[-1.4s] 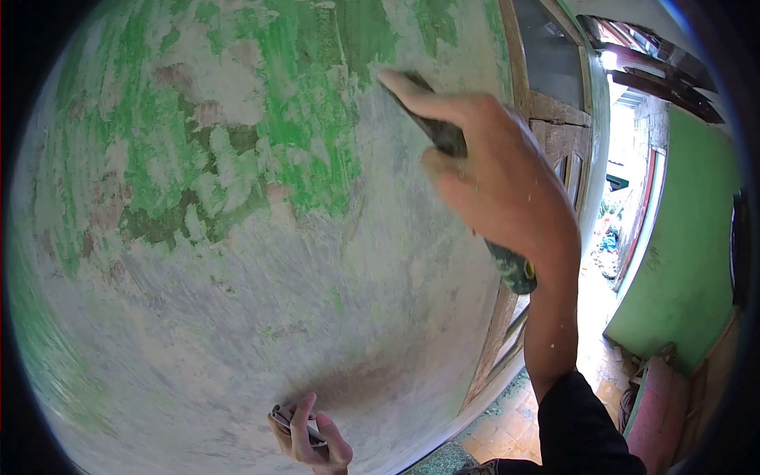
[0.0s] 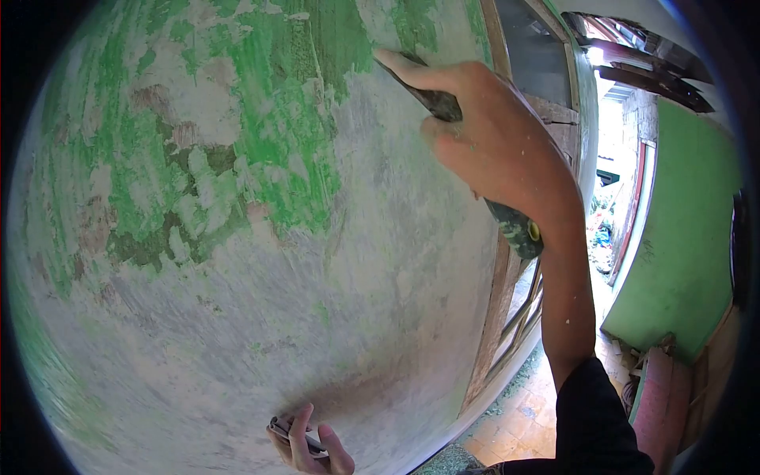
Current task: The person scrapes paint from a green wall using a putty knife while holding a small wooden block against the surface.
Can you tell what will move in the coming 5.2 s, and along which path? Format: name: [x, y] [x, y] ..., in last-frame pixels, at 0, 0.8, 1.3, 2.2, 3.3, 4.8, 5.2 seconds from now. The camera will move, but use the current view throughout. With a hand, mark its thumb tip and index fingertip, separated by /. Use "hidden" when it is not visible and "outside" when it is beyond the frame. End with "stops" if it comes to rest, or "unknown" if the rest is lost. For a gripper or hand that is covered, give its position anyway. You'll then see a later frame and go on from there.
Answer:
putty knife with dark green handle: [448, 109] [455, 97] [454, 95] [454, 91] [435, 81] [442, 104] [437, 102]
left hand: [322, 426]/[302, 406] [324, 422]/[306, 403] [325, 426]/[302, 405] [329, 425]/[302, 403] [334, 423]/[301, 402] stops
right hand: [438, 118]/[386, 60] [448, 101]/[400, 49] [451, 112]/[397, 60] [451, 105]/[396, 53] [436, 98]/[390, 41] [439, 106]/[387, 41] [439, 113]/[390, 50]

